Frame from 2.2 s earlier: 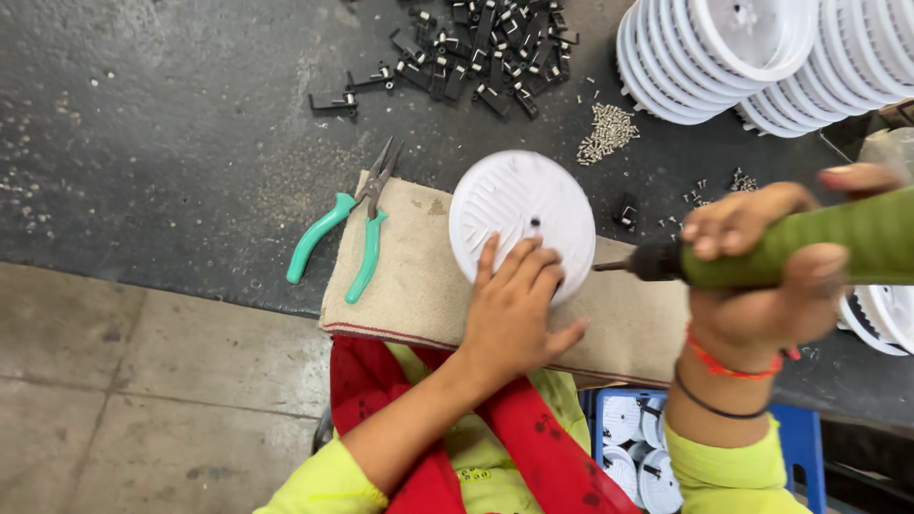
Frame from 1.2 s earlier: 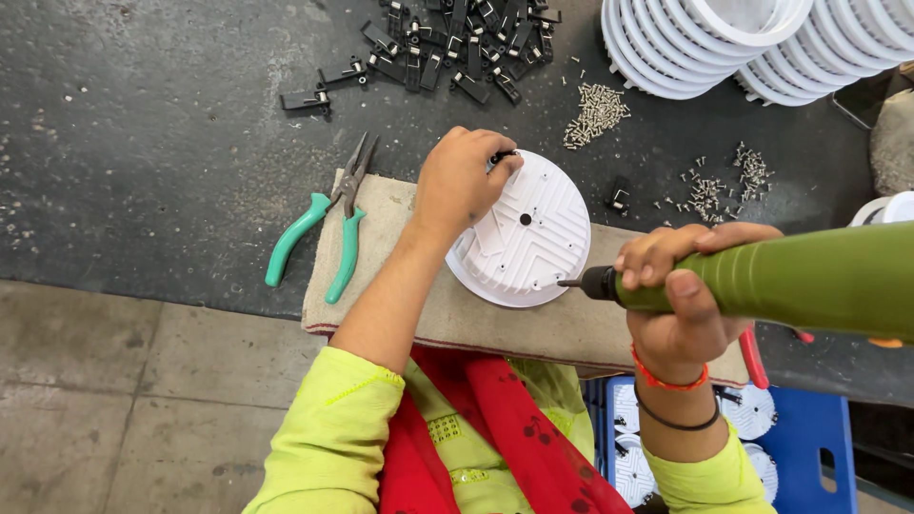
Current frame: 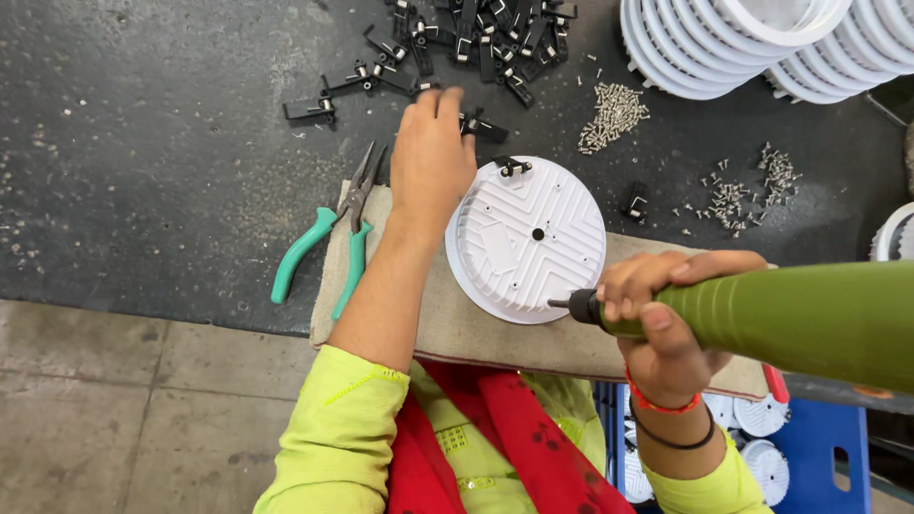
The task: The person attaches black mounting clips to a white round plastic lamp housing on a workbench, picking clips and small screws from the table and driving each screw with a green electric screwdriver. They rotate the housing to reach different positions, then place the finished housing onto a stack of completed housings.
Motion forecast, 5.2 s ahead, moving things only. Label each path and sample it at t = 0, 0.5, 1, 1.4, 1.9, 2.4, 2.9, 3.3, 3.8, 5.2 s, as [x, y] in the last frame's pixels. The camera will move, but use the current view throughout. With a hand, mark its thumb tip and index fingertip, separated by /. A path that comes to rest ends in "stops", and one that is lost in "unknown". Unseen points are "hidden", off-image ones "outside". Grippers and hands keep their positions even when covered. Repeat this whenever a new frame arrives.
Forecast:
green electric screwdriver: [757, 314] [797, 296] [862, 69] stops
black mounting clip: hidden [451, 104] [498, 242] [540, 304] [543, 313] [547, 321] [555, 333] [538, 279] [536, 280] [555, 288]
left hand: [468, 139]/[458, 97] [475, 109]/[462, 64] [513, 250]/[514, 218] [527, 307]/[531, 292] [529, 318]/[526, 309] [526, 309]/[531, 333] [542, 331]/[526, 326] [532, 268]/[525, 235] [546, 245]/[554, 240] [555, 292]/[542, 287]
right hand: [656, 304]/[686, 278] [679, 313]/[704, 264] [540, 296]/[549, 268] [557, 311]/[552, 296] [561, 317]/[557, 304] [556, 337]/[541, 335] [544, 347]/[557, 350] [519, 292]/[545, 304] [533, 301]/[544, 289] [597, 154]/[591, 146]

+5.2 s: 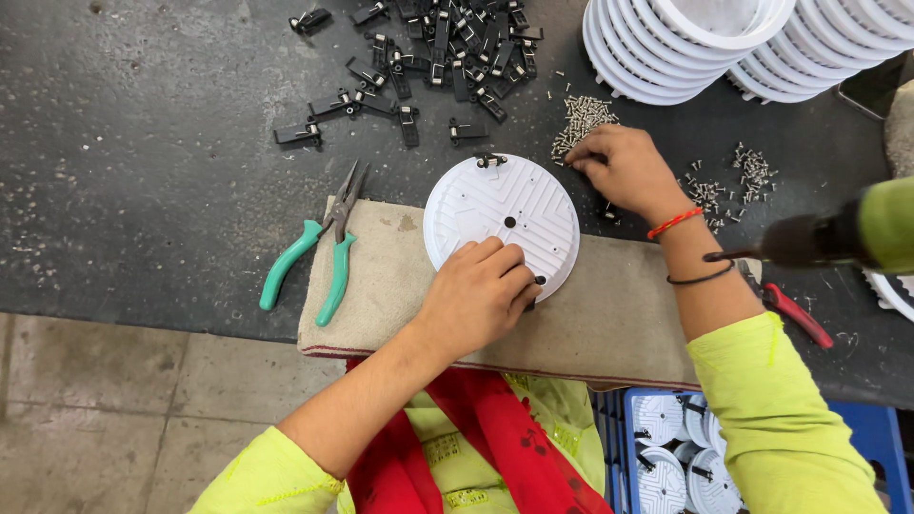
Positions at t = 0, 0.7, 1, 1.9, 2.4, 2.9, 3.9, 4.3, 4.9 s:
green electric screwdriver: [864, 231] [864, 231] [864, 231] [864, 231] [784, 228] [728, 292] [733, 275] [809, 254] [826, 257]
left hand: [533, 293]/[520, 287] [533, 293]/[518, 287] [533, 293]/[518, 289] [535, 290]/[521, 290] [535, 292]/[520, 290] [534, 293]/[520, 288] [528, 295]/[523, 296] [544, 169]/[547, 171] [572, 142]/[577, 142]
right hand: [573, 162]/[567, 155] [562, 153]/[564, 147] [556, 161]/[562, 156] [681, 294]/[638, 257] [910, 262]/[816, 216] [770, 297]/[760, 254] [685, 262]/[720, 222] [784, 249]/[809, 220] [802, 256]/[833, 244]

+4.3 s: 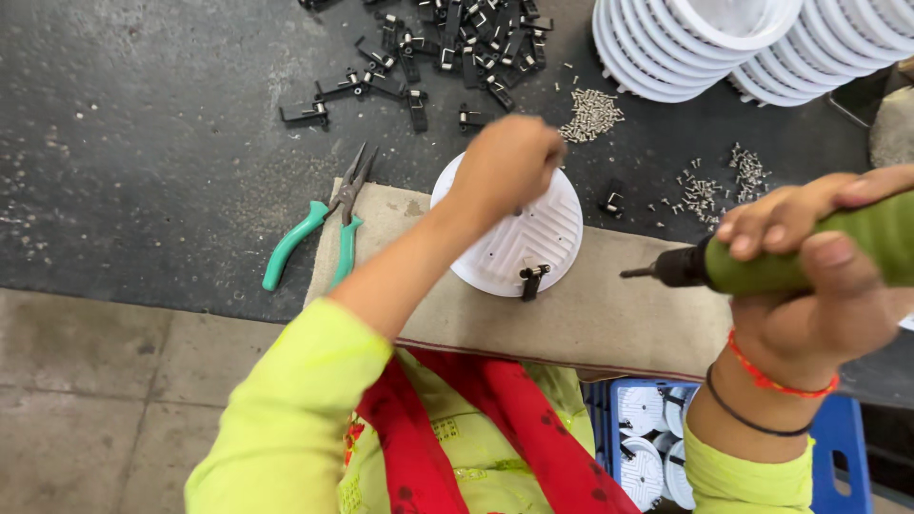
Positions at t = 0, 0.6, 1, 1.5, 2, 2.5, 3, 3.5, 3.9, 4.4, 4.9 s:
green electric screwdriver: [807, 250] [821, 254] [788, 253] [770, 260] [725, 257] [714, 256] [723, 232] [913, 184] [878, 151] [898, 18] [898, 18]
white round lamp housing: [507, 223] [507, 223] [507, 223] [507, 223] [507, 223] [507, 223] [507, 223] [507, 292] [505, 299] [695, 339] outside
white round lamp housing: [731, 10] [731, 10] [731, 10] [731, 10] [731, 10] [731, 10] [731, 10] [731, 10] [731, 10] [731, 10] outside
black mounting clip: [531, 280] [531, 280] [531, 280] [531, 280] [531, 280] [531, 280] [531, 280] [494, 354] [508, 369] hidden hidden
left hand: [551, 160]/[553, 163] [577, 135]/[582, 135] [524, 267]/[536, 256] [514, 291]/[531, 280] [535, 287]/[519, 232] [538, 287]/[520, 232] [539, 284]/[522, 231] [497, 390]/[536, 358] [509, 388]/[536, 370] [569, 210]/[583, 213] [720, 30]/outside
right hand: [792, 243]/[815, 216] [806, 250]/[834, 240] [753, 252]/[784, 238] [719, 251]/[754, 229] [653, 249]/[684, 224] [612, 237]/[650, 223] [599, 234]/[637, 214] [771, 204]/[824, 167] [710, 225]/[748, 165] [783, 326]/[788, 309] outside

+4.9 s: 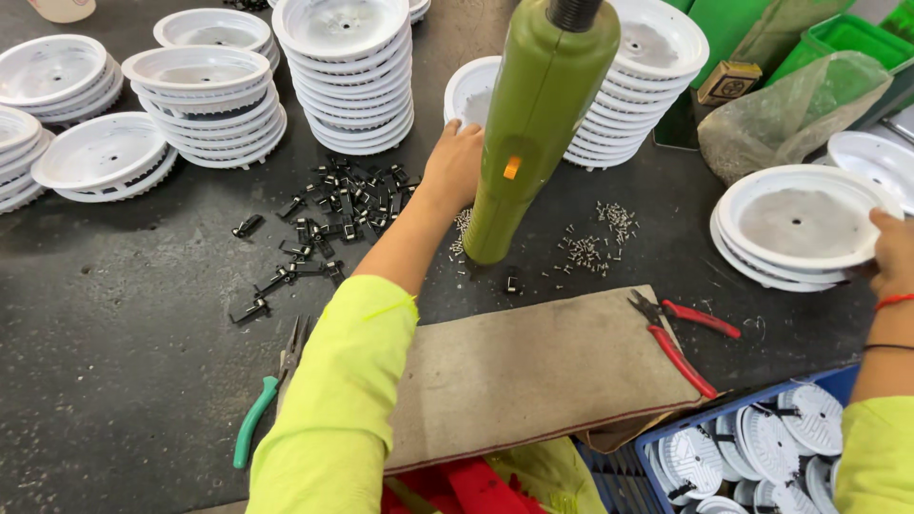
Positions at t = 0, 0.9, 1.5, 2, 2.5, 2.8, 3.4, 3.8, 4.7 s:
green electric screwdriver: [531, 128] [619, 188] [612, 295] [594, 299] [573, 315] [568, 302] [551, 209] stops
white round lamp housing: [807, 218] [716, 245] stops
white round lamp housing: [478, 94] [410, 371] [419, 348] stops
black mounting clip: [383, 265] [383, 265] [383, 265] [386, 269] [376, 258] [365, 276] [471, 411] [469, 412] [496, 425]
left hand: [512, 154]/[510, 133] [348, 382]/[352, 357] [480, 394]/[432, 329] [397, 277]/[383, 255] [386, 264]/[374, 248] [390, 272]/[379, 261] [456, 422]/[458, 401] [448, 427]/[448, 413] [477, 421]/[483, 432]
right hand: [858, 178]/[875, 180] [558, 246]/[575, 188] [527, 323]/[533, 304] [514, 322]/[524, 304] [492, 345]/[504, 323] [502, 340]/[515, 316] [496, 412]/[490, 405] [493, 408]/[484, 398] [506, 431]/[508, 443]

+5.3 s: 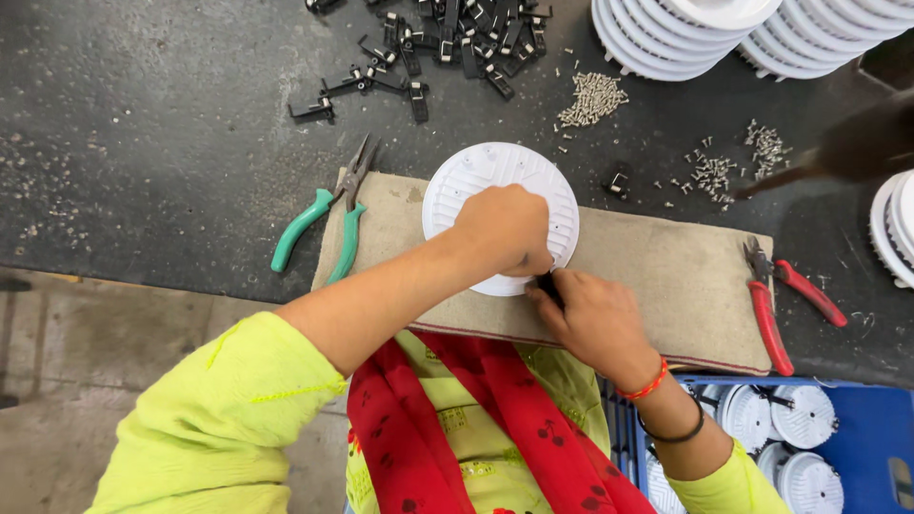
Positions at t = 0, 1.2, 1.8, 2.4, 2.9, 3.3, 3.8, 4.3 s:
black mounting clip: [547, 283] [544, 272] [536, 272] [533, 251] [536, 257] [536, 257] [541, 255] [546, 252]
black mounting clip: [617, 181] [617, 181] [617, 181] [617, 181] [617, 181] [625, 145] stops
left hand: [524, 255]/[520, 242] [539, 272]/[527, 267] [532, 278]/[518, 270] [535, 251]/[520, 250] [536, 255]/[522, 256] [536, 256]/[523, 255] stops
right hand: [533, 294]/[553, 290] [554, 255]/[550, 250] [547, 265]/[547, 259] [675, 173]/[669, 165] [650, 181]/[650, 164] [624, 147]/[617, 131] [569, 151]/[563, 143] [568, 248]/[563, 237]

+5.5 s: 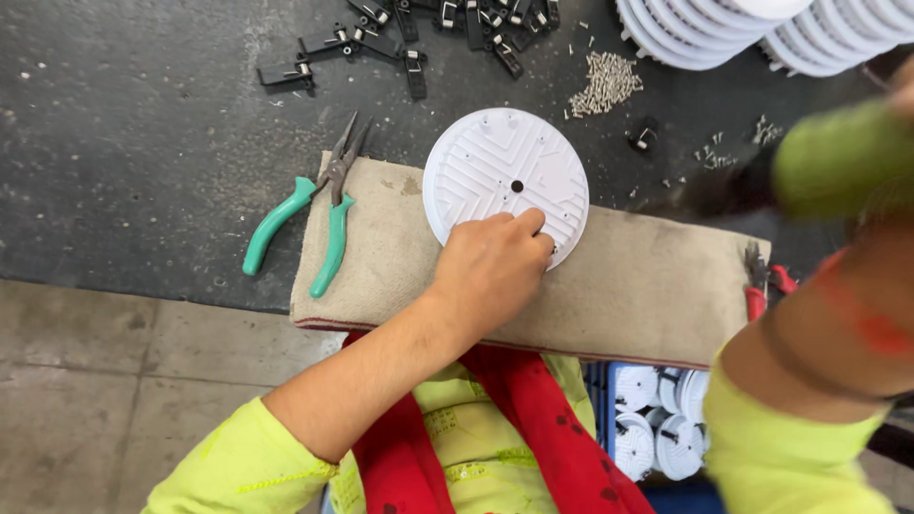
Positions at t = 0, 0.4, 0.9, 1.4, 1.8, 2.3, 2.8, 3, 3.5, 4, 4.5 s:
green electric screwdriver: [835, 164] [751, 255] [730, 257] [711, 221] [794, 208] outside outside outside outside outside [791, 253]
left hand: [537, 258]/[531, 260] [538, 256]/[532, 261] [538, 256]/[532, 262] [538, 259]/[533, 264] [546, 259]/[534, 258] [566, 93]/[570, 96] [578, 99]/[583, 101] [556, 179]/[565, 171] [527, 262]/[538, 245] [534, 268]/[553, 229] [546, 271]/[529, 216]
right hand: [857, 183]/[883, 144] [779, 259]/[818, 212] [770, 256]/[806, 214] [725, 252]/[756, 204] [771, 204]/[800, 166] outside [897, 249]/[899, 210] [875, 252]/[888, 217] [794, 258]/[832, 218] [733, 242]/[767, 207] [669, 230]/[705, 201]

